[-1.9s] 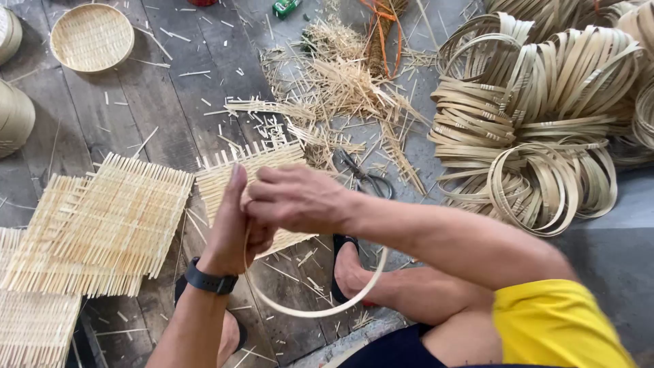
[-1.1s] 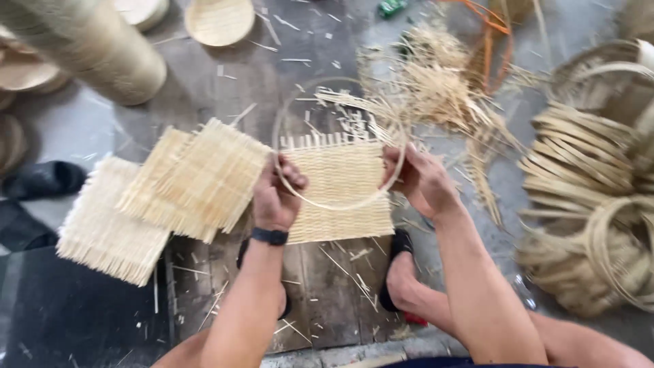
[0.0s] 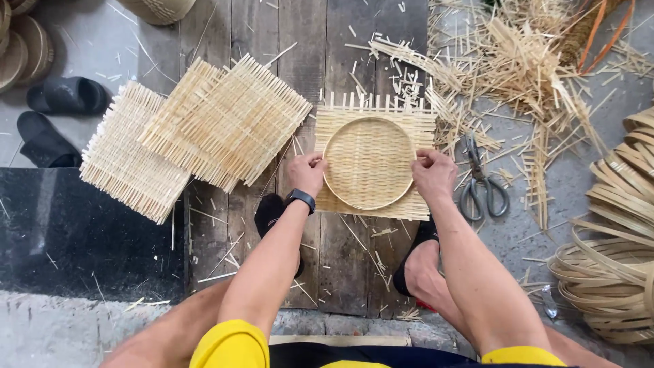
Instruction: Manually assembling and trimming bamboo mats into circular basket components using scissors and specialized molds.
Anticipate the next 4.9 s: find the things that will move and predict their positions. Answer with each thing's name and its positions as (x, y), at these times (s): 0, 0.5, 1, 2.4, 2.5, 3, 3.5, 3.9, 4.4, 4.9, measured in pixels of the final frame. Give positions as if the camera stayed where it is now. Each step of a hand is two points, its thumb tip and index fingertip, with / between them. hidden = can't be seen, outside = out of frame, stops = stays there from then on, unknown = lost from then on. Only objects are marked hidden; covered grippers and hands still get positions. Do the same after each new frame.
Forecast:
thin bamboo hoop: (369, 164) (368, 163) (369, 166) (370, 169) (373, 169) (362, 185) (357, 175) (360, 175) (358, 175) (385, 176)
woven bamboo mat: (372, 160) (372, 160) (372, 160) (377, 159) (380, 157) (366, 176) (366, 173) (374, 180) (370, 170) (400, 169)
round wooden mold with handle: hidden hidden hidden hidden hidden hidden hidden (360, 164) (358, 172) (385, 175)
metal scissors: (478, 179) (478, 179) (478, 179) (478, 179) (478, 179) (478, 179) (478, 179) (478, 179) (472, 189) (469, 209)
left hand: (324, 162)/(321, 156) (325, 163)/(322, 162) (325, 165)/(321, 162) (365, 130)/(364, 129) (364, 128)/(365, 127) (362, 140)/(359, 143) (363, 148)/(357, 136) (346, 207)/(361, 203) (382, 176)/(336, 160) (399, 200)/(381, 146)
right hand: (413, 163)/(417, 157) (417, 164)/(418, 161) (414, 164)/(420, 161) (335, 214)/(336, 181) (340, 210)/(339, 180) (382, 145)/(374, 141) (471, 121)/(464, 119) (472, 206)/(474, 201) (457, 222)/(474, 207) (446, 228)/(460, 235)

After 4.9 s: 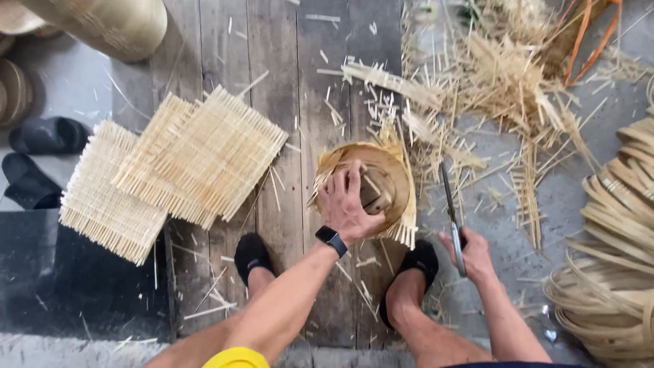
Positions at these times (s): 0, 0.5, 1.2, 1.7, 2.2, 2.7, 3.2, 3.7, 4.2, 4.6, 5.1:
thin bamboo hoop: (364, 190) (359, 201) (357, 203) (356, 206) (357, 208) (360, 211) (358, 211) (356, 212) (352, 208) (359, 205) (359, 210)
woven bamboo mat: (364, 190) (359, 201) (357, 203) (356, 204) (357, 206) (360, 210) (358, 211) (356, 212) (352, 207) (359, 204) (360, 210)
round wooden mold with handle: (364, 189) (359, 200) (359, 203) (358, 204) (358, 207) (359, 210) (357, 210) (356, 209) (351, 206) (360, 204) (361, 208)
metal scissors: (454, 223) (412, 202) (423, 198) (420, 196) (426, 196) (417, 202) (417, 196) (422, 203) (420, 202) (417, 196) (414, 198)
left hand: (381, 214)/(357, 160) (375, 218)/(352, 170) (366, 230)/(368, 176) (373, 221)/(362, 176) (360, 233)/(376, 192) (349, 238)/(384, 206) (373, 239)/(379, 196) (356, 243)/(381, 217) (363, 238)/(380, 218) (366, 232)/(346, 183) (349, 235)/(362, 184)
right hand: (441, 237)/(457, 244) (413, 217)/(437, 204) (434, 206)/(444, 199) (426, 212)/(445, 199) (435, 208)/(451, 198) (429, 209)/(437, 202) (433, 212)/(438, 198) (439, 210)/(443, 203) (434, 213)/(439, 205) (421, 210)/(435, 197) (429, 208)/(436, 203)

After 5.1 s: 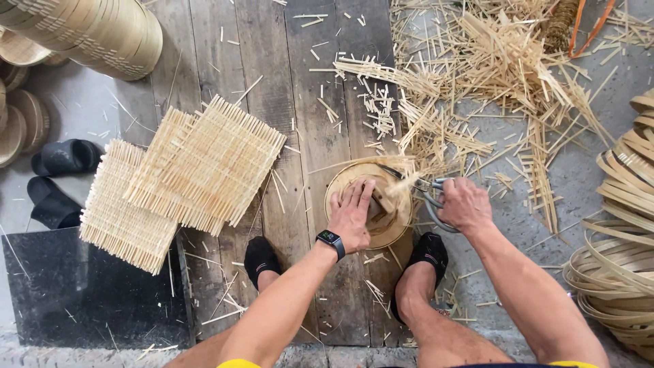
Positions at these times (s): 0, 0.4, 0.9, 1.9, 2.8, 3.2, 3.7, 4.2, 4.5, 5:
thin bamboo hoop: (370, 204) (369, 205) (365, 205) (359, 206) (366, 212) (370, 218) (368, 220) (372, 228) stops
woven bamboo mat: (370, 204) (369, 205) (365, 205) (359, 206) (366, 212) (370, 218) (368, 220) (372, 228) stops
round wooden mold with handle: (373, 202) (372, 204) (368, 205) (363, 206) (369, 210) (372, 216) (371, 226) stops
metal scissors: (423, 188) (419, 183) (413, 183) (419, 188) (429, 196) (428, 198) (474, 187) (473, 193) stops
left hand: (361, 230)/(370, 178) (358, 231)/(377, 182) (384, 233)/(379, 185) (365, 247)/(386, 202) (381, 219)/(354, 181) (379, 229)/(367, 185) (361, 184)/(353, 176) (372, 186)/(369, 186) (350, 182)/(343, 177) (339, 213)/(337, 214)
right hand: (442, 197)/(449, 191) (421, 196)/(444, 183) (431, 204)/(446, 179) (437, 204)/(448, 185) (436, 216)/(460, 201) (449, 211)/(452, 202) (471, 216)/(501, 199) (407, 208)/(409, 209) (416, 221)/(417, 219) (415, 225)/(416, 226)

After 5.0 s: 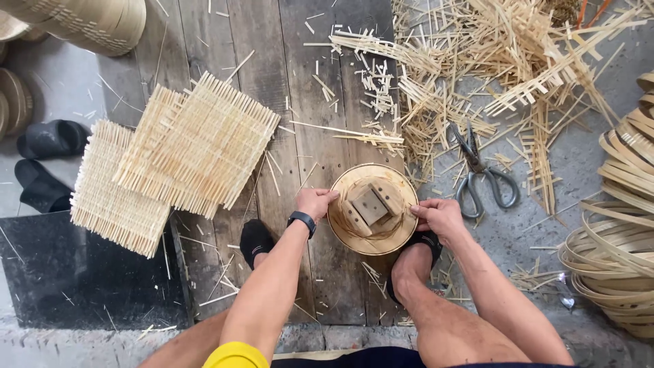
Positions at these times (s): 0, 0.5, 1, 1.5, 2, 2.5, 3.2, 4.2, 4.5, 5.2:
thin bamboo hoop: (373, 209) (367, 187) (366, 186) (380, 184) (343, 211) outside outside stops
woven bamboo mat: (373, 209) (367, 187) (366, 186) (380, 184) (343, 211) outside outside stops
round wooden mold with handle: (372, 208) (364, 188) (374, 190) (385, 196) (415, 194) (401, 198) (339, 184) hidden hidden hidden
woven bamboo mat: (215, 139) (215, 139) (215, 139) (215, 139) (215, 139) (215, 139) (215, 139) (335, 175) stops
left hand: (335, 195)/(333, 195) (344, 213)/(349, 211) (353, 200)/(348, 178) (359, 193)/(358, 172) (299, 191)/(310, 201) (263, 118)/(278, 118) (278, 160)/(263, 150) (320, 199)/(299, 168) (305, 181)/(300, 174) (346, 217)/(348, 218)
right hand: (413, 207)/(413, 208) (398, 210)/(394, 214) (379, 196)/(408, 172) (398, 196)/(399, 185) (463, 197)/(431, 179) (451, 198)/(423, 181) (388, 198)/(384, 187) (390, 172)/(391, 164) (390, 169)/(394, 160) (389, 166)/(397, 157)

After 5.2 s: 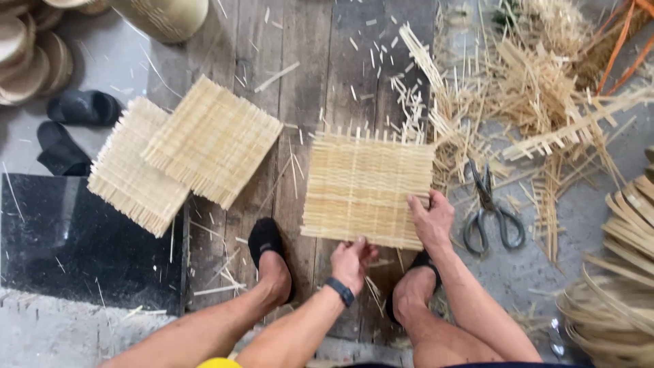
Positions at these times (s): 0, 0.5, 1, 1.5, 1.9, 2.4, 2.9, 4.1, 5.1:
woven bamboo mat: (368, 188) (369, 189) (386, 170) stops
thin bamboo hoop: hidden hidden outside outside (498, 300) (437, 305) (424, 220) (404, 198) (388, 162)
left hand: (361, 237)/(362, 238) (357, 232)/(359, 233) (398, 256)/(394, 248) (453, 271)/(458, 246) (438, 219)/(444, 195) (388, 167)/(386, 222) (358, 154)/(392, 183) (342, 145)/(353, 170) (322, 149)/(331, 158)
right hand: (411, 195)/(418, 189) (620, 271)/(634, 268) outside outside (481, 222)/(498, 199) (402, 235)/(406, 235) (462, 169)/(463, 159) (481, 164)/(464, 156) (453, 166)/(448, 151)

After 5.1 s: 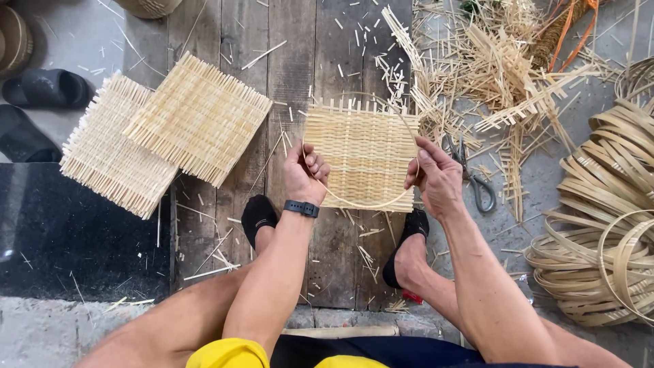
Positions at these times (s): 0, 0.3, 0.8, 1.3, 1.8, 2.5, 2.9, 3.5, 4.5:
woven bamboo mat: (360, 156) (360, 156) (360, 156) (360, 156) (360, 156) (360, 156) (366, 159) (357, 178) (361, 173)
thin bamboo hoop: (362, 150) (361, 155) (358, 160) (358, 161) (359, 163) (354, 168) (360, 164) (357, 179) (360, 175)
left hand: (296, 139)/(306, 147) (307, 149)/(307, 153) (303, 150)/(306, 156) (314, 165)/(311, 157) (315, 165)/(311, 157) (310, 171)/(305, 166) (351, 127)/(350, 121) (356, 132)/(356, 137) (354, 205)/(368, 195)
right hand: (422, 152)/(416, 138) (405, 156)/(408, 142) (405, 162)/(407, 153) (400, 161)/(406, 154) (402, 165)/(408, 162) (398, 171)/(405, 167) (335, 210)/(339, 172) (364, 148)/(365, 135) (479, 225)/(481, 216)

